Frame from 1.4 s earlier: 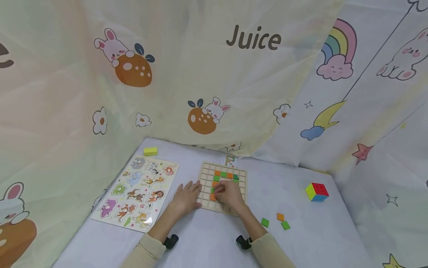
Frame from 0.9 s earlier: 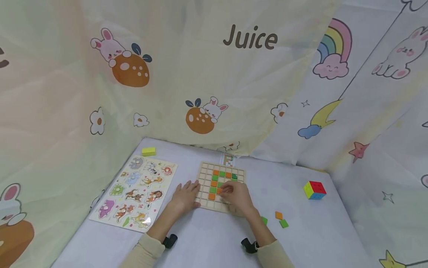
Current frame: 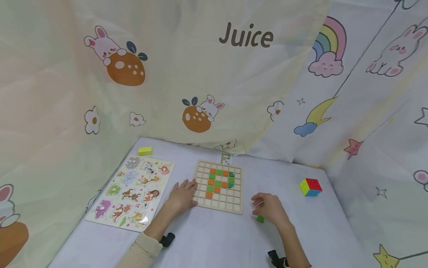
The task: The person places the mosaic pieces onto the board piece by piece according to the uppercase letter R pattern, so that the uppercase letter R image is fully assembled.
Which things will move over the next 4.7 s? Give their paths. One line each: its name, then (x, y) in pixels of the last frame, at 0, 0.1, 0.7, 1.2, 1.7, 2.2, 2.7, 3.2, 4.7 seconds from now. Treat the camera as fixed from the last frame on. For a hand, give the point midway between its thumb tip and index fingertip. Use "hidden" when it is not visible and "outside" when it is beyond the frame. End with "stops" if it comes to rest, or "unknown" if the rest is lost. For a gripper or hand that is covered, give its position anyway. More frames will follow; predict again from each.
green square mosaic tile: (260, 219) (260, 219) (260, 218) (255, 217) (240, 202) (231, 198) (225, 197) stops
right hand: (254, 208) (255, 213) (260, 218) (255, 209) (245, 198) (235, 193) (228, 193) (226, 194) (276, 211)

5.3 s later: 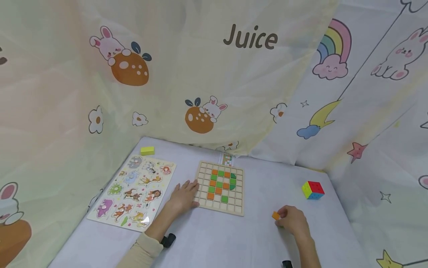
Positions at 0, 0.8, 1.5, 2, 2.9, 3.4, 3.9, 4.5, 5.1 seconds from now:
green square mosaic tile: hidden hidden (233, 208) (218, 203) (209, 203) stops
orange square mosaic tile: (276, 216) (263, 209) (263, 209) (263, 209) (263, 209) (263, 209) hidden hidden (265, 209)
right hand: (280, 220) (264, 212) (234, 201) (221, 197) (213, 200) (217, 199) (239, 195) (262, 205) (267, 210)

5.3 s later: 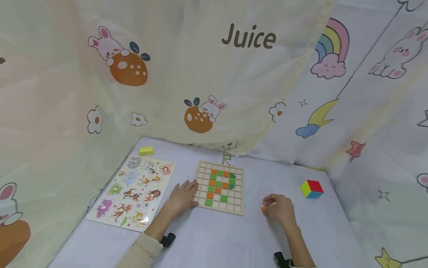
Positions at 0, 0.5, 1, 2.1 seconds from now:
orange square mosaic tile: (264, 209) (257, 205) (247, 200) (230, 207)
right hand: (266, 207) (261, 202) (250, 195) (234, 203)

